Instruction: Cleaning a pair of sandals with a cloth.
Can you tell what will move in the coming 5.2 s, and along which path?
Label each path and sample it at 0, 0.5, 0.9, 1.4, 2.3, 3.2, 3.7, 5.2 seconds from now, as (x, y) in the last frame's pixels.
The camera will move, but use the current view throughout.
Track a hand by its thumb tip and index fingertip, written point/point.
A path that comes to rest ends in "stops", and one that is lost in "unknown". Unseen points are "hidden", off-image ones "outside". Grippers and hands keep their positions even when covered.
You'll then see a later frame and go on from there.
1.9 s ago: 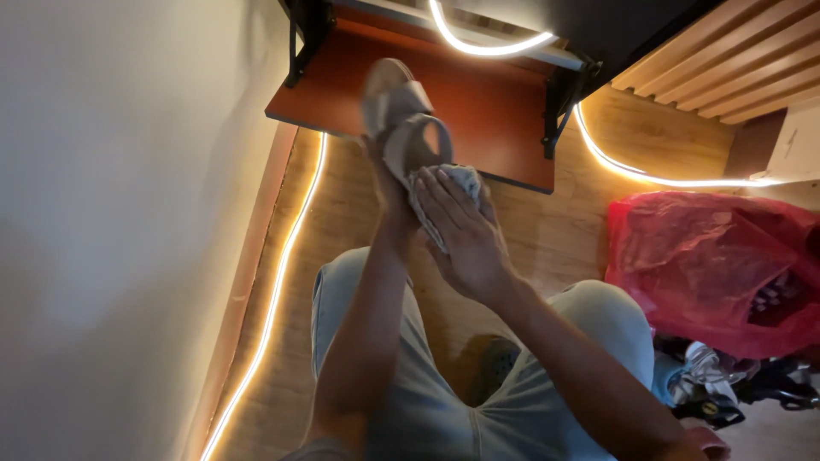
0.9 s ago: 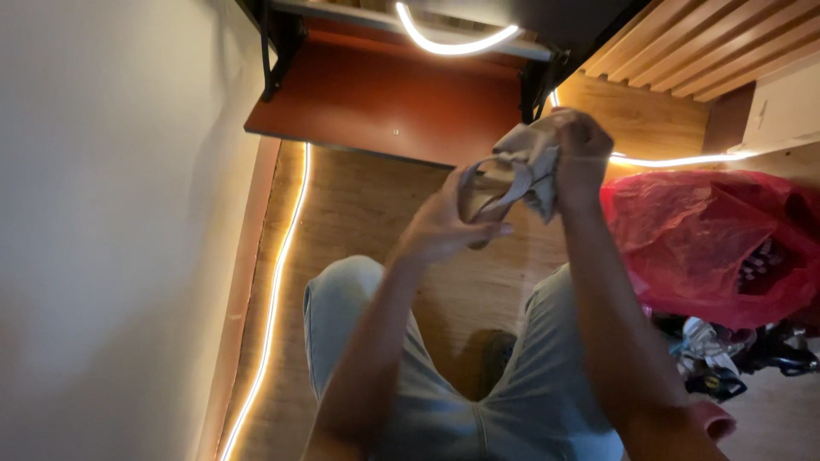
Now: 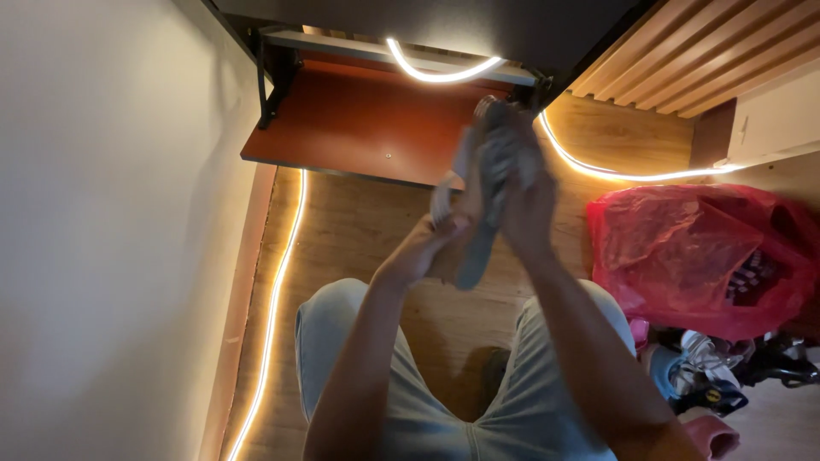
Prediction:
beige block-heel sandal: (474, 195) (451, 196) (443, 147) (488, 199) (487, 202) (494, 210) (400, 138) (308, 126)
light grey cloth: (510, 151) (484, 142) (456, 177) (523, 133) (516, 149) (534, 138) (433, 193) (442, 236)
left hand: (456, 220)/(470, 227) (434, 201)/(454, 208) (418, 195)/(443, 197) (468, 220)/(481, 235) (463, 218)/(480, 225) (469, 221)/(483, 234) (402, 191)/(422, 184) (321, 171)/(290, 151)
right hand: (517, 162)/(512, 137) (475, 199)/(481, 159) (460, 213)/(455, 167) (526, 167)/(520, 162) (524, 156)/(531, 123) (542, 137)/(541, 110) (430, 220)/(415, 192) (448, 205)/(441, 218)

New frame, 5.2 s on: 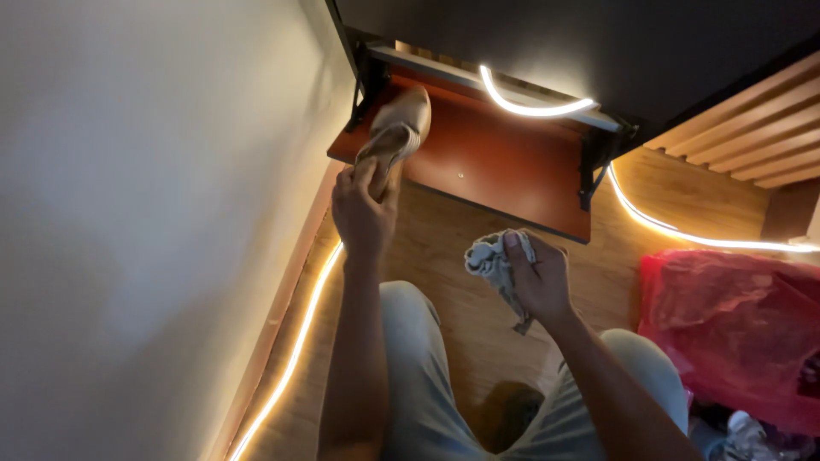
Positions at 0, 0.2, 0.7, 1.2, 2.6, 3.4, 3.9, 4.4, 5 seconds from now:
beige block-heel sandal: (397, 138) (393, 128) (392, 98) (388, 106) stops
light grey cloth: (497, 262) (497, 259) (509, 260) (568, 318) (698, 455) outside (764, 447) (649, 287) (690, 268)
beige block-heel sandal: hidden hidden hidden hidden outside outside outside (677, 330) (575, 263)
left hand: (392, 179)/(369, 157) (392, 152)/(377, 133) (403, 124)/(370, 82) (547, 276)/(563, 274) outside/(674, 444) outside outside/(740, 449) (635, 326)/(665, 330) (531, 261)/(567, 263)
right hand: (510, 234)/(499, 245) (510, 232)/(496, 241) (527, 240)/(514, 243) (606, 270)/(595, 260) outside outside outside (790, 343)/(778, 329) (722, 270)/(726, 256)

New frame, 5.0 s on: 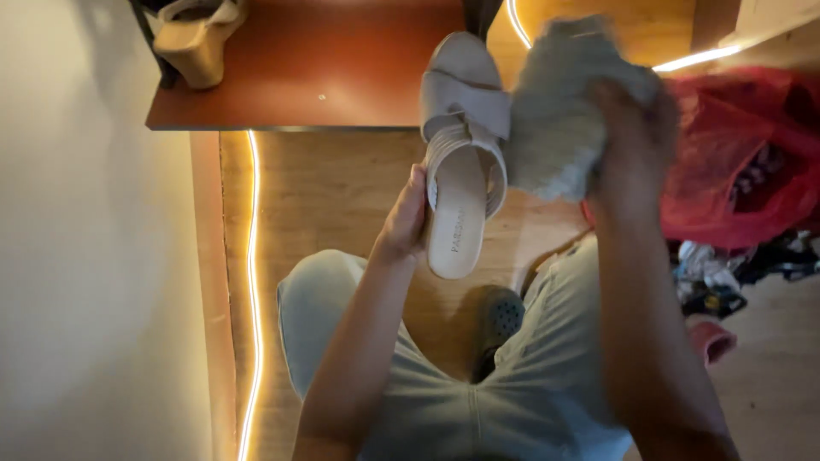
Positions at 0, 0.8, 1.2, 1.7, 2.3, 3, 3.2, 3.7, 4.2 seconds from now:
light grey cloth: (570, 113) (480, 158) (479, 161) (479, 163) (516, 179) (504, 186) (440, 157) (467, 147) (444, 146)
beige block-heel sandal: (463, 154) (427, 128) (432, 130) (412, 121) (447, 131) (423, 125) (389, 124) (428, 129) (390, 119)
left hand: (415, 170)/(457, 156) (394, 139)/(442, 133) (391, 139)/(447, 127) (370, 134)/(436, 120) (390, 139)/(433, 116) (383, 141)/(432, 119) (356, 140)/(414, 113) (390, 145)/(435, 115) (355, 134)/(405, 117)
right hand: (600, 102)/(603, 84) (406, 219)/(417, 142) (402, 226)/(407, 149) (401, 239)/(404, 175) (416, 197)/(433, 136) (429, 162)/(430, 155) (425, 193)/(437, 152) (394, 213)/(407, 133) (398, 206)/(397, 167)

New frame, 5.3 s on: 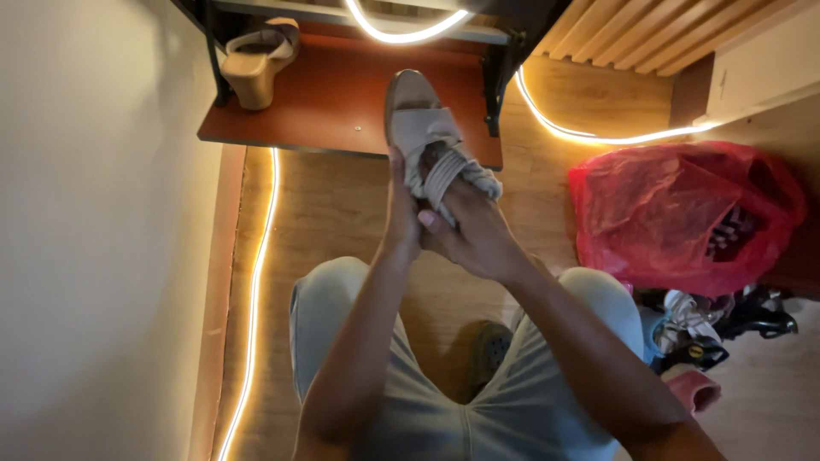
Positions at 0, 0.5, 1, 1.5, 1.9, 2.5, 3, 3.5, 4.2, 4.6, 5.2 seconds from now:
light grey cloth: (471, 177) (475, 185) (543, 106) (498, 135) (515, 107) (491, 110) (496, 164) (427, 166) (419, 155) (403, 41) (410, 31)
beige block-heel sandal: (427, 147) (386, 140) (517, 194) (482, 192) (481, 198) (441, 184) (409, 108) (385, 114) (361, 75) (398, 121) (394, 95)
left hand: (394, 153)/(444, 144) (348, 141)/(398, 131) (493, 201)/(490, 176) (456, 174)/(471, 173) (445, 180)/(488, 182) (380, 156)/(433, 141) (332, 99)/(392, 63) (347, 137)/(384, 147) (363, 115)/(351, 110) (357, 138)/(358, 98) (359, 127)/(344, 86)
right hand: (426, 212)/(431, 170) (462, 219)/(469, 194) (530, 145)/(525, 104) (482, 180)/(479, 126) (528, 131)/(525, 134) (493, 166)/(480, 132) (517, 187)/(502, 183) (432, 147)/(417, 111) (415, 191)/(406, 157) (408, 67)/(397, 30) (416, 70)/(414, 34)

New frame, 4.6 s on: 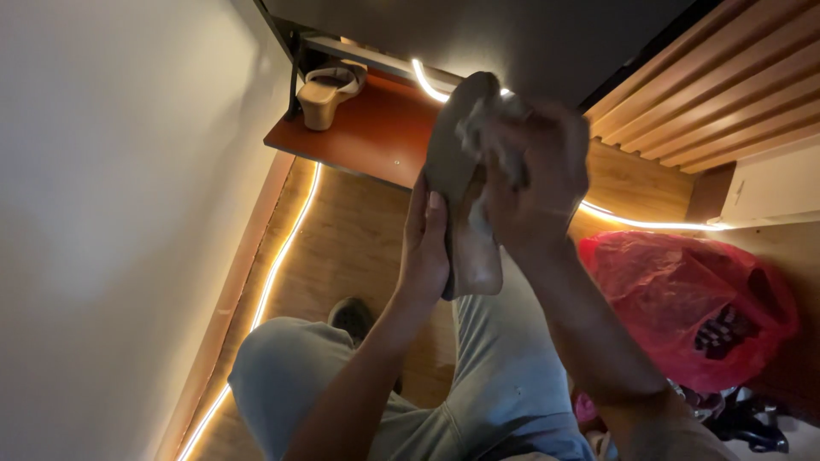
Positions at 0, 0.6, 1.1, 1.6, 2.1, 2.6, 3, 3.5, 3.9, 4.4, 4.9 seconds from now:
light grey cloth: (493, 141) (496, 130) (507, 209) (578, 64) (513, 118) (544, 224) (504, 171) (496, 195) (509, 121) (472, 190) (466, 277)
beige block-heel sandal: (464, 186) (468, 168) (471, 148) (533, 201) (496, 229) (473, 244) (495, 268) (435, 205) (496, 235) (420, 200) (351, 176)
left hand: (430, 192)/(435, 160) (436, 185)/(429, 150) (441, 193)/(425, 152) (484, 207)/(488, 168) (498, 226)/(496, 196) (449, 236)/(465, 215) (491, 256)/(505, 252) (457, 232)/(468, 212) (472, 226)/(478, 203) (409, 205)/(419, 187) (310, 180)/(337, 152)
right hand: (492, 157)/(492, 133) (493, 157)/(499, 134) (457, 249)/(433, 219) (605, 15)/(594, 5) (502, 98)/(506, 101) (545, 243)/(545, 196) (535, 145)/(502, 147) (524, 231)/(510, 213) (566, 90)/(525, 87) (492, 214)/(475, 209) (469, 247)/(456, 210)

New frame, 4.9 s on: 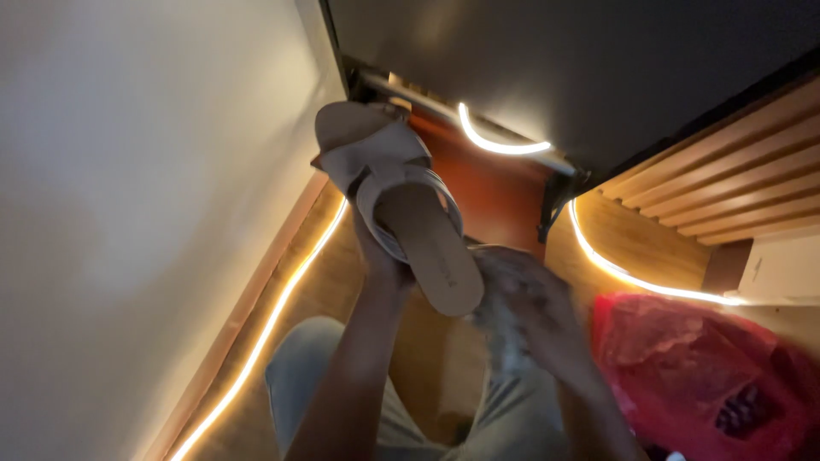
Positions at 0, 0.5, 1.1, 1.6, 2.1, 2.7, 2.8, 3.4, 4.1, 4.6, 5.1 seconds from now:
light grey cloth: (502, 314) (472, 258) (478, 247) (486, 215) (512, 236) (545, 276) (532, 270) (511, 106) (542, 172) (586, 162) (533, 147)
beige block-heel sandal: (400, 202) (403, 184) (439, 189) (445, 194) (448, 196) (461, 200) (472, 204) (498, 245) (478, 254) (534, 212) (482, 192)
left hand: (363, 201)/(389, 179) (381, 176)/(408, 160) (422, 189)/(446, 181) (439, 195)/(450, 188) (404, 177)/(459, 187) (436, 185)/(449, 197) (449, 194)/(459, 209) (454, 215)/(482, 223) (437, 195)/(491, 191) (522, 252)/(510, 220) (486, 221)/(495, 194)
right hand: (510, 285)/(500, 249) (451, 307)/(476, 252) (457, 274)/(472, 235) (424, 302)/(450, 226) (397, 275)/(431, 183) (541, 297)/(558, 274) (523, 281)/(567, 229) (535, 125)/(539, 105) (561, 154)/(544, 131) (589, 125)/(568, 113) (544, 190)/(562, 134)

